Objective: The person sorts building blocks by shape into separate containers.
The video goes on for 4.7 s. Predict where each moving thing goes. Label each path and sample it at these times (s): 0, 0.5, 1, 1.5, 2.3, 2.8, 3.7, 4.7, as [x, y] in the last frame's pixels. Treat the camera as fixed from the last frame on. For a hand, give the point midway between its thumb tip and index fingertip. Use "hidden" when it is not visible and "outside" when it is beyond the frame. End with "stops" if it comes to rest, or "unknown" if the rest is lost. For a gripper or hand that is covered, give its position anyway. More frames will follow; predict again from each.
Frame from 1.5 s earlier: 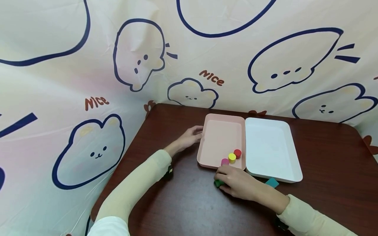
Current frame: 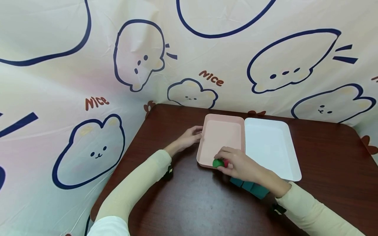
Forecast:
green cylinder block: [217, 163] [219, 155] [221, 145] [224, 140] [228, 148] [230, 149] stops
left hand: [200, 131] [200, 131] [200, 131] [200, 131] [200, 131] [200, 131] [199, 128] [223, 142]
right hand: [212, 165] [214, 157] [216, 148] [220, 142] [223, 140] [223, 140] [241, 141] [268, 137]

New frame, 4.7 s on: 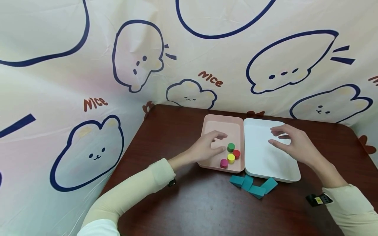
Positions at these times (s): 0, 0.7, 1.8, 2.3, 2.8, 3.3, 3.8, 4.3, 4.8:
teal trapezoid block: [237, 180] [237, 180] [239, 182] [239, 182] [239, 182] [237, 180] [241, 174] [248, 166] [253, 162]
left hand: [222, 143] [239, 176] [238, 183] [238, 183] [237, 184] [237, 183] [241, 175] [248, 166] [253, 161]
right hand: [267, 137] [285, 131] [287, 133] [286, 135] stops

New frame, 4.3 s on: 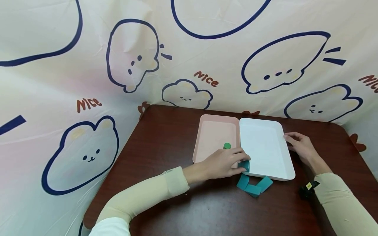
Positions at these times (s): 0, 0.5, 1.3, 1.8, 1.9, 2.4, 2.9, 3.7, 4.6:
teal trapezoid block: [244, 166] [249, 161] [250, 166] stops
left hand: [244, 165] [249, 161] [251, 158] [249, 163] [249, 164] [245, 170] [243, 175] [243, 185] [238, 188]

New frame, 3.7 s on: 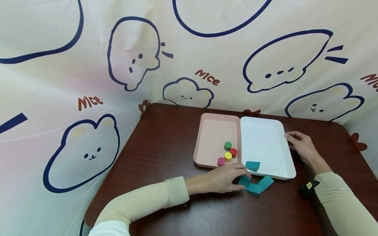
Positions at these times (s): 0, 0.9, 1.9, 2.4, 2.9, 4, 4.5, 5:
teal trapezoid block: [243, 182] [241, 185] [242, 193] [240, 192] [242, 191] [248, 169] [251, 162] [254, 151]
left hand: [244, 184] [239, 187] [238, 192] [237, 192] [238, 192] [243, 170] [247, 163] [250, 151]

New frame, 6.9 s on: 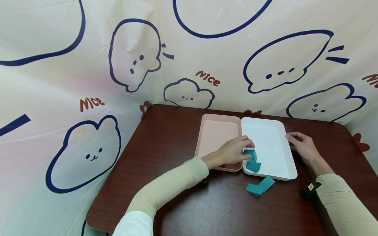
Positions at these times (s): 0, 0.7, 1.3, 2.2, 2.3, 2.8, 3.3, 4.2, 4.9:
left hand: [249, 153] [252, 155] [259, 164] [262, 177] [262, 177] [259, 181] [257, 181] [260, 187] [259, 192]

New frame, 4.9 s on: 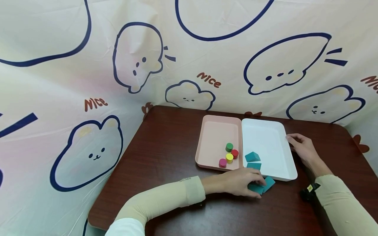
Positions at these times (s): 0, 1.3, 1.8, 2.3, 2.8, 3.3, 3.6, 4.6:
teal trapezoid block: [256, 189] [257, 187] [261, 179] [264, 170] [268, 166] [269, 163] [269, 163] [272, 164]
left hand: [259, 192] [259, 190] [263, 181] [267, 173] [271, 167] [271, 164] [271, 164] [274, 165]

